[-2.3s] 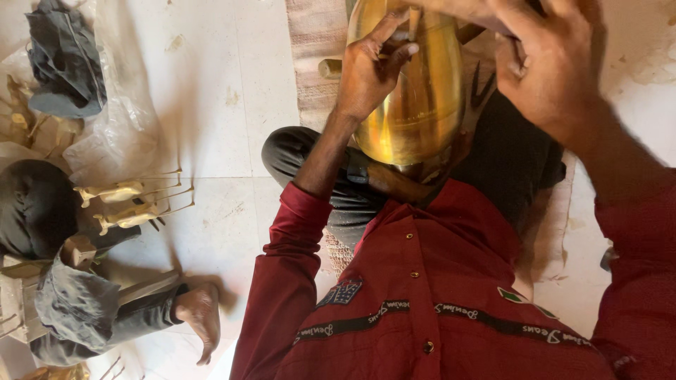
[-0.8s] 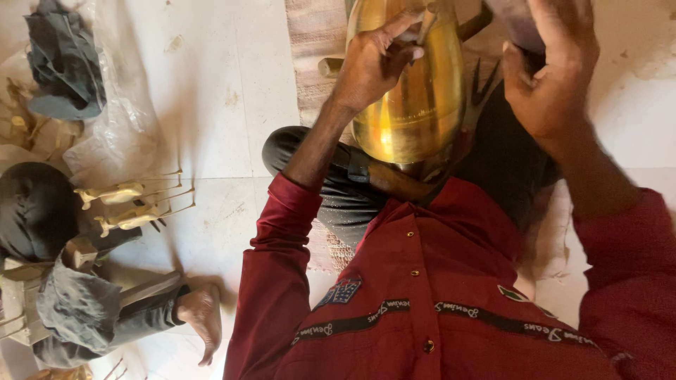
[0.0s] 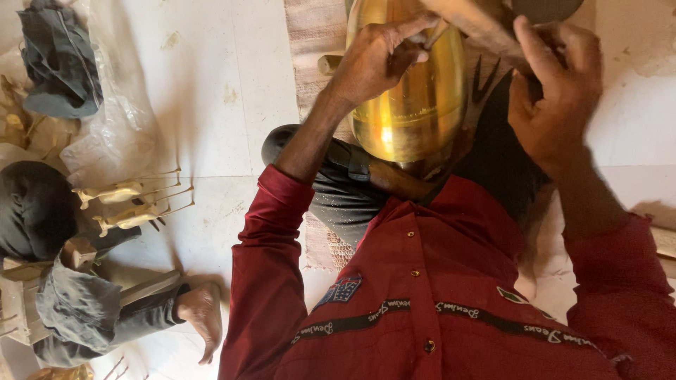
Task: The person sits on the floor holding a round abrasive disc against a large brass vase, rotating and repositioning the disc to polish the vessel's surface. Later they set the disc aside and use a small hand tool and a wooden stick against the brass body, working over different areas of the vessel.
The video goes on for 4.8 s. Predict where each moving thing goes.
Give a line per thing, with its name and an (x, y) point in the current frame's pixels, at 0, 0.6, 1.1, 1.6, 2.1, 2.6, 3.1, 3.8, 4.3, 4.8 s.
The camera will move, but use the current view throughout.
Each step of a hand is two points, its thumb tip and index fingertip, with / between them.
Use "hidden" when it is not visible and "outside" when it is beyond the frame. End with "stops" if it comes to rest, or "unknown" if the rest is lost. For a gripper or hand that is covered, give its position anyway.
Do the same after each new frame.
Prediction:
small metal chisel: (435, 35) (438, 39) (438, 49) (440, 54) (443, 48) (439, 43) (434, 39) stops
wooden mallet stick: (486, 26) (486, 36) (484, 39) (478, 44) (529, 39) (550, 37) (526, 31) (554, 19) (525, 27) (513, 21)
left hand: (421, 52)/(436, 15) (422, 54)/(439, 20) (418, 58)/(442, 31) (424, 59)/(446, 36) (423, 58)/(445, 32) (420, 56)/(438, 25) (418, 55)/(434, 24) (413, 62)/(425, 27) (414, 60)/(425, 31) (419, 58)/(431, 24)
right hand: (521, 71)/(534, 24) (515, 80)/(535, 34) (512, 90)/(539, 49) (502, 98)/(527, 58) (518, 94)/(542, 50) (524, 80)/(546, 31) (524, 73)/(543, 22) (536, 52)/outside (523, 67)/(550, 23) (524, 64)/(549, 6)

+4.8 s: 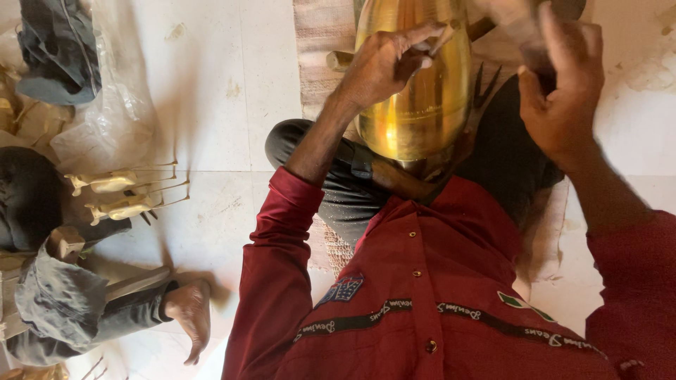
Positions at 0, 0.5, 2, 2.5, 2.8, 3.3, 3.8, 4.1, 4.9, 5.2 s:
small metal chisel: (440, 39) (439, 36) (426, 46) (422, 50) (416, 52) (407, 56) (404, 73) (400, 71) (400, 81) (400, 84)
wooden mallet stick: (522, 26) (543, 25) (488, 17) (452, 22) (476, 19) (459, 22) (420, 46) (413, 43) (402, 40) (397, 54)
left hand: (425, 60)/(439, 26) (424, 58)/(434, 25) (421, 67)/(424, 29) (420, 69)/(419, 35) (419, 73)/(416, 37) (414, 78)/(401, 46) (412, 83)/(398, 61) (409, 83)/(393, 60) (407, 94)/(390, 71) (409, 96)/(393, 78)
right hand: (530, 70)/(559, 12) (530, 62)/(547, 13) (519, 50)/outside (513, 49)/(495, 12) (516, 48)/(498, 8) (499, 43)/(460, 14) (500, 53)/(447, 28) (487, 46)/(439, 34) (496, 54)/(452, 31) (473, 63)/(428, 53)

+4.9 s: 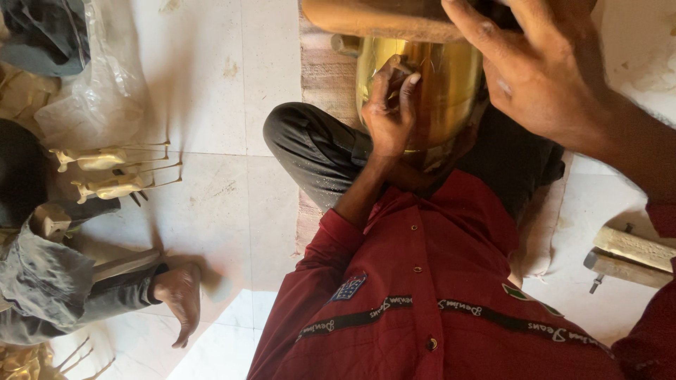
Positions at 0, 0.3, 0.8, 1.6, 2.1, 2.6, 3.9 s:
small metal chisel: (405, 68) (404, 71) hidden hidden hidden (350, 20) (374, 11)
wooden mallet stick: (412, 18) (406, 33) (405, 60) (416, 81) (404, 88) (513, 36) (515, 68)
left hand: (410, 82)/(395, 57) (412, 84)/(397, 64) (412, 86)/(405, 74) (414, 96)/(403, 82) (417, 94)/(405, 85) (358, 28)/(346, 13) (384, 19)/(386, 5)
right hand: (508, 39)/(465, 10) (484, 46)/(439, 33) (467, 67)/(427, 52) (471, 88)/(424, 70) (473, 91)/(429, 70) (512, 96)/(534, 57) (488, 106)/(495, 94)

